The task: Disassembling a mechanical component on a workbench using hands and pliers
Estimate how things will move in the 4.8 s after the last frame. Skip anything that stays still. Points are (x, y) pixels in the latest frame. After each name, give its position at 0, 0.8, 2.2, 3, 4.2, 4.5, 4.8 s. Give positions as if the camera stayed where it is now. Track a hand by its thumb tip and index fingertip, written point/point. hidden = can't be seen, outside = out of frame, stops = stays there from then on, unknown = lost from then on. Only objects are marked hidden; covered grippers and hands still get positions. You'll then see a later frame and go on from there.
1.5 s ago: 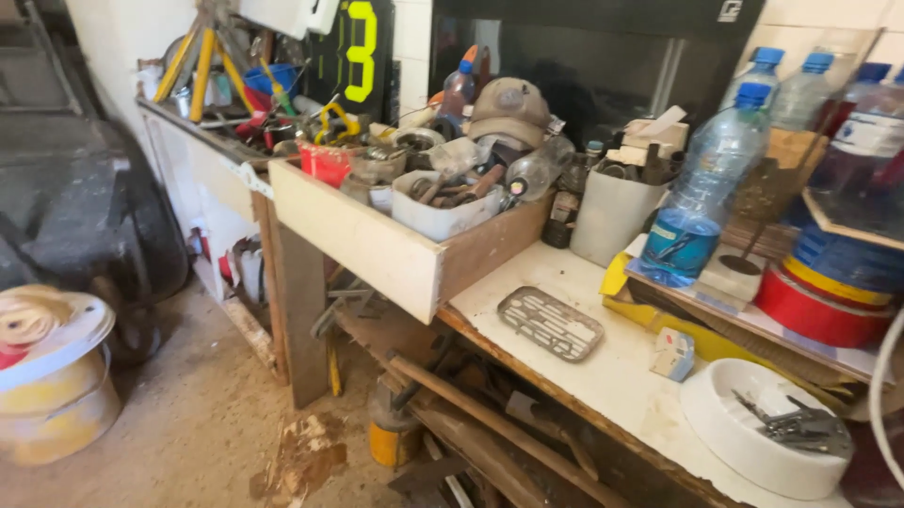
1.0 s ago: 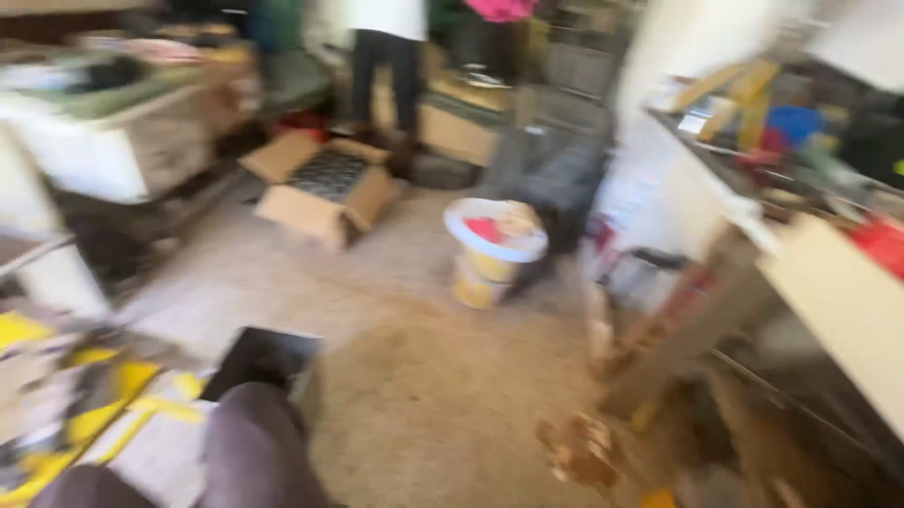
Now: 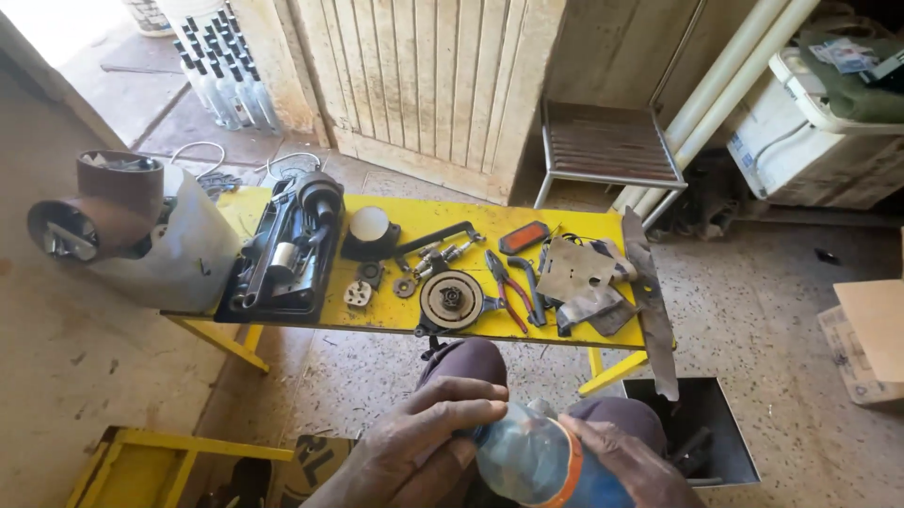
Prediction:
blue plastic bottle with orange band: (551, 463) (600, 488) (522, 296) (520, 305) (513, 302) stops
left hand: (470, 444)/(506, 407) (584, 470)/(618, 458) (417, 265)/(424, 268) (410, 283)/(426, 285) stops
right hand: outside/(566, 413) outside/(608, 452) (517, 321)/(532, 275) (516, 326)/(524, 283) (510, 323)/(518, 281) stops

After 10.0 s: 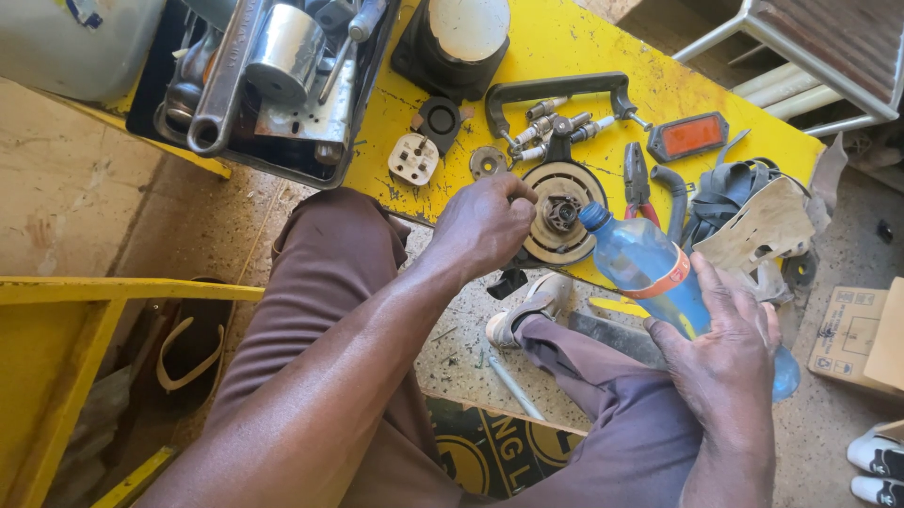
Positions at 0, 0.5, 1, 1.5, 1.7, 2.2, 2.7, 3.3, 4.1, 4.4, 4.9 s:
blue plastic bottle with orange band: (672, 289) (672, 287) (671, 287) (672, 279) (653, 284) (618, 299) (616, 302) (582, 310) (579, 311) (566, 313) (538, 340)
blue bottle cap: hidden hidden hidden hidden (560, 192) (579, 242) (586, 233) (559, 258) (554, 262) (544, 274) (497, 345)
left hand: (521, 207)/(536, 202) (522, 207)/(538, 201) (522, 207)/(538, 204) (531, 196)/(564, 158) (569, 204)/(590, 134) (611, 219)/(595, 229) (615, 246)/(615, 224) (603, 246)/(599, 238) (560, 280)/(608, 254) (588, 272)/(567, 264) (521, 396)/(532, 327)
right hand: (652, 325)/(696, 253) (652, 326)/(696, 254) (649, 324)/(698, 253) (647, 317)/(713, 245) (638, 331)/(702, 254) (615, 347)/(671, 271) (608, 353)/(664, 276) (583, 369)/(626, 288) (585, 373)/(627, 291) (573, 380)/(612, 293) (542, 419)/(562, 321)

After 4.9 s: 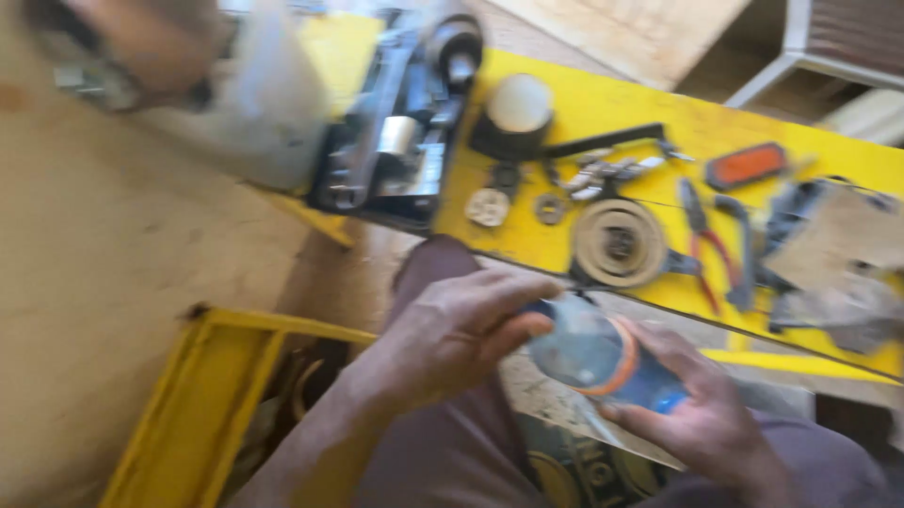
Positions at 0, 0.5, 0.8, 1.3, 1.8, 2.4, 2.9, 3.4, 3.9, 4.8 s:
blue plastic bottle with orange band: (607, 358) (303, 301) (320, 306) (379, 301) (368, 290) (362, 277) stops
blue bottle cap: (538, 313) (144, 303) (282, 294) (366, 307) (365, 286) (361, 278) (361, 278) hidden hidden hidden
left hand: (545, 328)/(556, 288) (155, 333)/(132, 280) (293, 297)/(278, 274) (371, 305)/(363, 298) (378, 301)/(356, 288) (598, 220)/(592, 214) (611, 237)/(610, 226) (613, 245)/(610, 227) (609, 245)/(606, 226) (613, 242)/(617, 223)
right hand: (603, 412)/(615, 323) (523, 369)/(564, 280) (562, 310)/(571, 289) (663, 223)/(666, 212) (726, 176)/(726, 167) (658, 207)/(655, 196) (642, 211)/(634, 206) (629, 217)/(625, 211) stops

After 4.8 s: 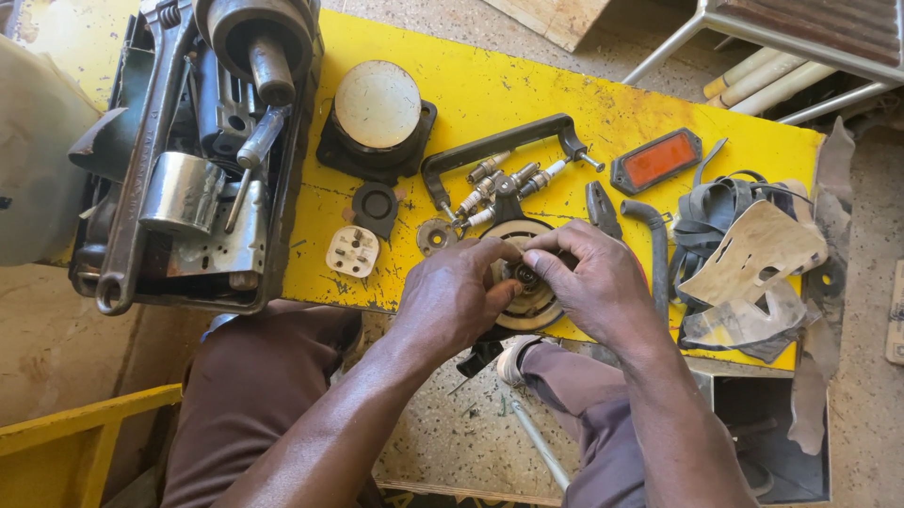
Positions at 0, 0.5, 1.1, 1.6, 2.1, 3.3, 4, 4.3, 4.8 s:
round metal washer plate: (436, 237) (436, 237) (436, 237) (436, 237) (436, 237) (436, 237) (440, 235) (441, 255) (482, 280)
left hand: (513, 285)/(516, 258) (515, 292)/(509, 256) (514, 289)/(508, 252) (514, 285)/(507, 251) (516, 287)/(508, 250) (332, 165)/(395, 164) (443, 264)/(427, 230) (445, 266)/(426, 246) (471, 275)/(453, 276)
right hand: (533, 252)/(523, 246) (652, 233)/(645, 218) (613, 240)/(610, 223) (607, 246)/(602, 232) (637, 226)/(637, 215) (581, 210)/(579, 203) (556, 228)/(555, 216) (563, 227)/(561, 213) (542, 242)/(527, 234)

